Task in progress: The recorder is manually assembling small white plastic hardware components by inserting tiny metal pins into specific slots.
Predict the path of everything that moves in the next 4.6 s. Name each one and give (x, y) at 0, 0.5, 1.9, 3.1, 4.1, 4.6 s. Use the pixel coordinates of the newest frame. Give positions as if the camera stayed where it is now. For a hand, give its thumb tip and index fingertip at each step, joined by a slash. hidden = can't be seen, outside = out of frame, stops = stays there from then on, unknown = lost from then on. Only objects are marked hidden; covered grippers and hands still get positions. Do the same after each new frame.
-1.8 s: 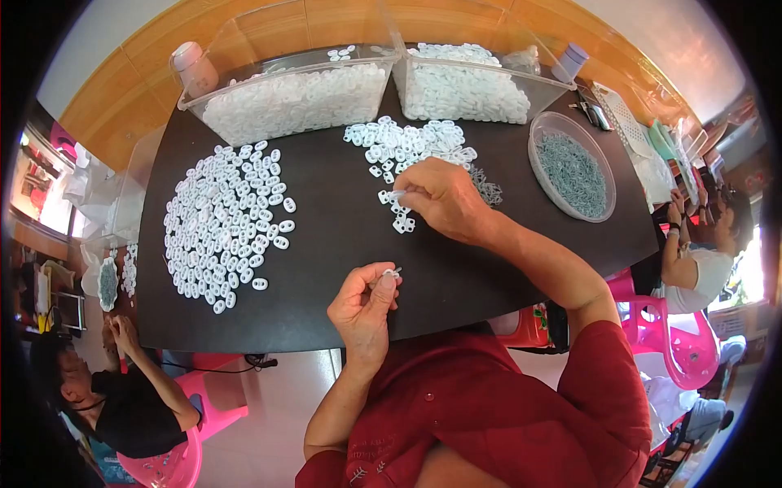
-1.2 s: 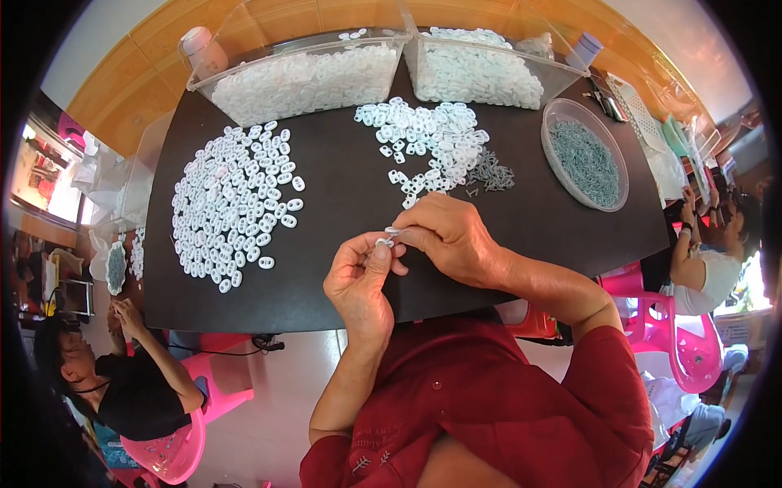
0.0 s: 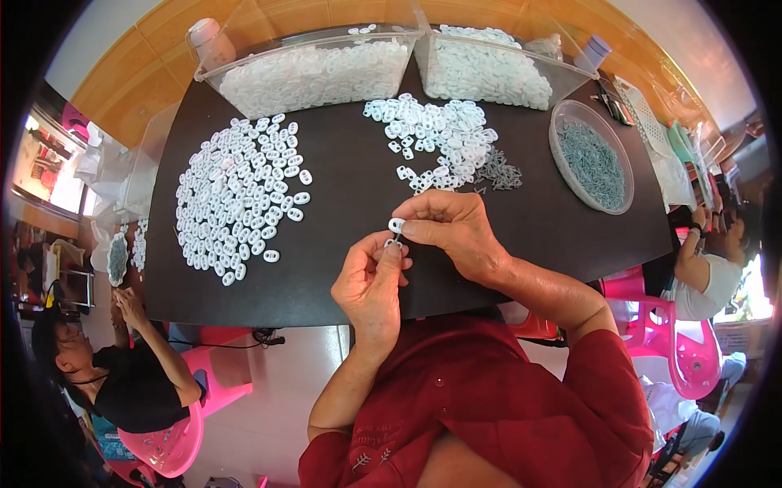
white oval plastic cover: (397, 226) (395, 229) (394, 235) (395, 240) stops
left hand: (392, 246)/(392, 234) (390, 247)/(389, 235) (385, 240)/(384, 221) (383, 244)/(384, 223) (382, 254)/(388, 237) (377, 251)/(391, 243)
right hand: (408, 227)/(398, 219) (406, 231)/(397, 222) (406, 249)/(397, 223) (401, 259)/(402, 232) (399, 260)/(405, 239) (399, 250)/(407, 237)

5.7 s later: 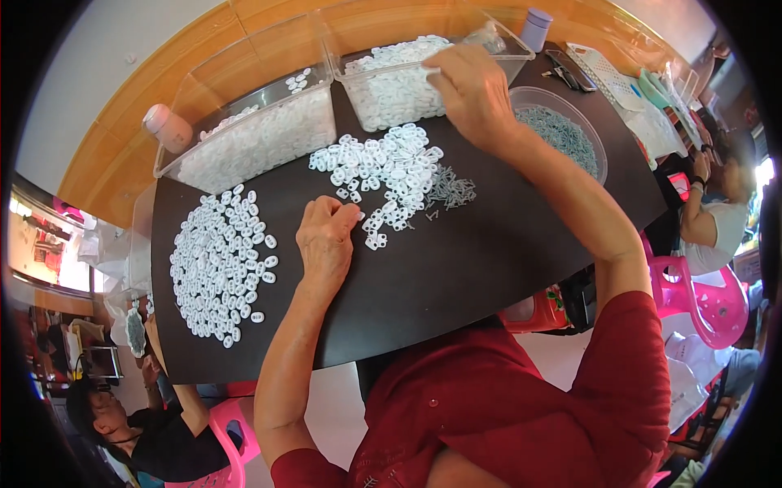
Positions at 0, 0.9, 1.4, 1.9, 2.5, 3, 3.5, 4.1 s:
white plastic slotted base piece: (360, 216) (375, 273) hidden hidden hidden hidden (392, 277) (370, 274)
small grey metal pin: hidden hidden (399, 253) (395, 258) (394, 254) (396, 255) (392, 262) (379, 271)
left hand: (349, 218)/(354, 211) (374, 271)/(378, 268) (384, 259)/(389, 245) (388, 264)/(389, 256) (389, 256)/(392, 262) (391, 258)/(391, 262) (386, 262)/(390, 264) (371, 275)/(373, 268)
right hand: (437, 77)/(432, 67) (419, 228)/(422, 225) (409, 250)/(413, 250) (403, 257)/(406, 261) (401, 250)/(399, 243) (421, 218)/(417, 214) (400, 265)/(395, 258) (391, 266)/(388, 262)

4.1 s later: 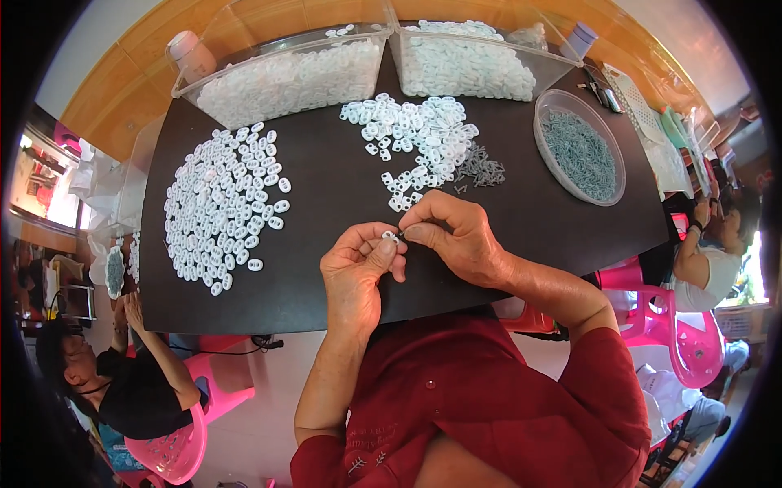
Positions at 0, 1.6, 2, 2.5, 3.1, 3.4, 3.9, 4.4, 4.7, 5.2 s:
white plastic slotted base piece: (390, 237) (388, 246) (387, 246) (387, 246) (379, 242) (379, 243) stops
small grey metal pin: (400, 234) (395, 242) (394, 244) (391, 241) (388, 237) (388, 238) (383, 238) (379, 239) (378, 241) hidden
white oval plastic cover: hidden hidden hidden hidden hidden hidden (389, 226) (383, 228) (381, 232) (373, 237)
left hand: (391, 237)/(393, 231) (389, 242)/(393, 245) (389, 245)/(390, 247) (387, 246)/(391, 246) (379, 242)/(381, 238) (377, 243)/(380, 236) (376, 244)/(377, 233) (372, 245)/(374, 237) (373, 246)/(374, 238) (371, 247)/(364, 227)
right hand: (413, 231)/(410, 227) (404, 238)/(402, 238) (404, 241)/(402, 240) (399, 240)/(401, 241) (428, 168)/(427, 168) (434, 165)/(429, 169) (395, 218)/(388, 218) (389, 221)/(383, 220) (387, 224)/(381, 223) (383, 234)/(380, 235)

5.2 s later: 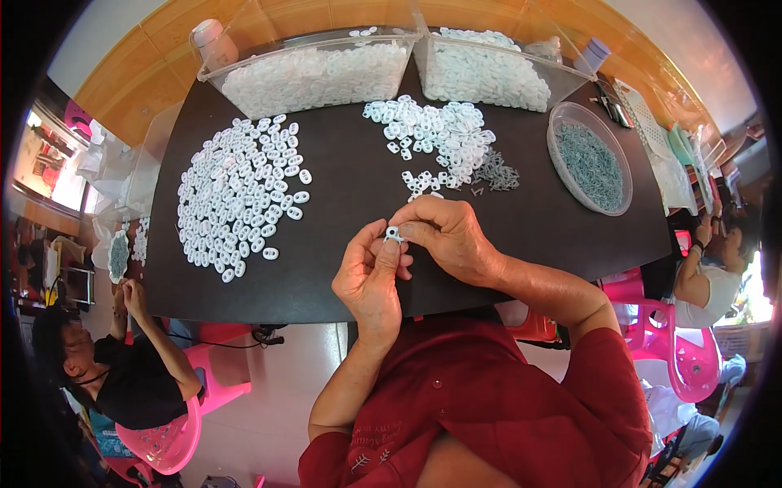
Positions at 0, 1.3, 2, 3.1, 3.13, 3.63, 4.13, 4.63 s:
white plastic slotted base piece: (392, 239) (392, 242) (396, 251) (386, 252) (386, 252) (391, 254) stops
white oval plastic cover: (392, 232) (391, 236) (390, 241) (385, 246) (385, 246) (389, 250) stops
left hand: (391, 241)/(383, 221) (380, 237)/(382, 224) (392, 247)/(382, 227) (373, 254)/(375, 237) (373, 254)/(374, 236) (377, 259)/(380, 241) (377, 262)/(383, 247) (376, 261)/(386, 249)
right hand: (403, 229)/(399, 230) (401, 252)/(398, 229) (404, 240)/(393, 231) (393, 259)/(386, 235) stops

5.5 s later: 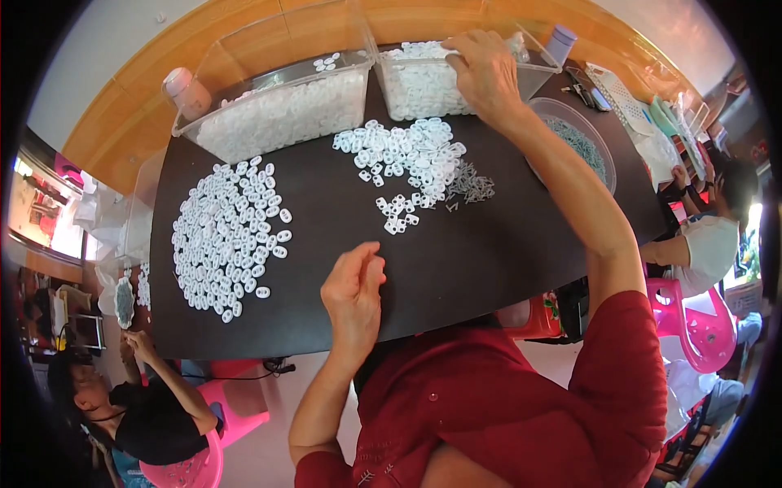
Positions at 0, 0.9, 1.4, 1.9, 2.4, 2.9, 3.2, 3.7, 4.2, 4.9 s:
white plastic slotted base piece: (391, 227) (388, 234) (394, 250) hidden hidden hidden hidden hidden (377, 257) (380, 268)
white oval plastic cover: hidden hidden hidden hidden hidden hidden hidden (380, 175) (393, 238) (388, 255)
left hand: (376, 259)/(377, 246) (384, 235)/(382, 230) (388, 245)/(389, 237) (376, 249)/(378, 247) unknown
right hand: (451, 58)/(448, 49) (419, 223)/(411, 215) (403, 252)/(403, 251) (368, 171)/(363, 151) (342, 171)/(354, 144) (366, 156)/(368, 153) (369, 147)/(365, 145) (383, 174)/(376, 171) (399, 242)/(389, 232) (396, 256)/(386, 250)

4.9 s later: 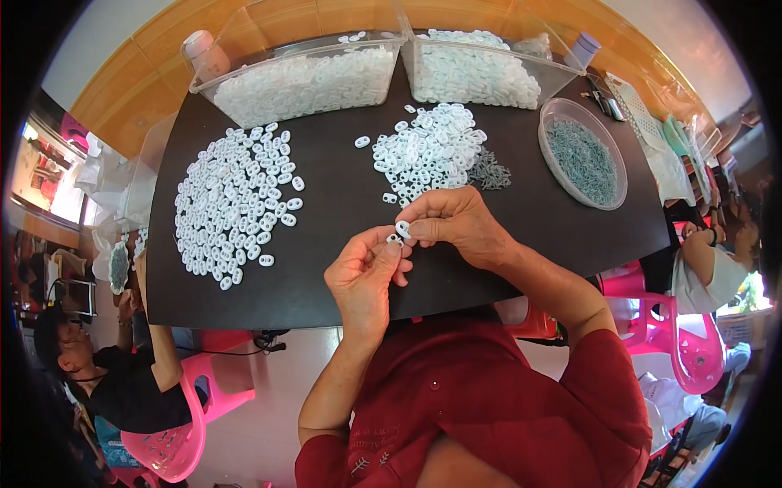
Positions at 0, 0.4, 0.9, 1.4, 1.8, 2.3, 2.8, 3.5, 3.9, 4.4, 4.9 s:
white plastic slotted base piece: (395, 240) (389, 238) (389, 242) (392, 243) (392, 244) (392, 248) (394, 250) (389, 249) (381, 243) (364, 242) (366, 250)
small grey metal pin: (444, 211) (444, 211) (444, 211) (442, 218) (405, 239) (396, 245) (396, 247) (388, 244) (383, 243) (366, 237) (368, 248)
left hand: (394, 240)/(396, 228) (389, 239)/(389, 228) (388, 242)/(390, 235) (390, 244)/(393, 235) (392, 242)/(394, 237) (392, 246)/(396, 242) (395, 249)/(398, 249) (390, 250)/(394, 247) (380, 245)/(382, 235) (361, 242)/(366, 235) (363, 249)/(366, 242)
right hand: (412, 230)/(402, 224) (410, 234)/(407, 228) (461, 210)/(462, 204) (445, 220)/(450, 220) (415, 242)/(415, 233) (407, 247)/(405, 235) (405, 250)/(405, 240) (401, 245)/(403, 241) (399, 239)/(397, 235) (407, 224)/(405, 218) (402, 238)/(405, 231)

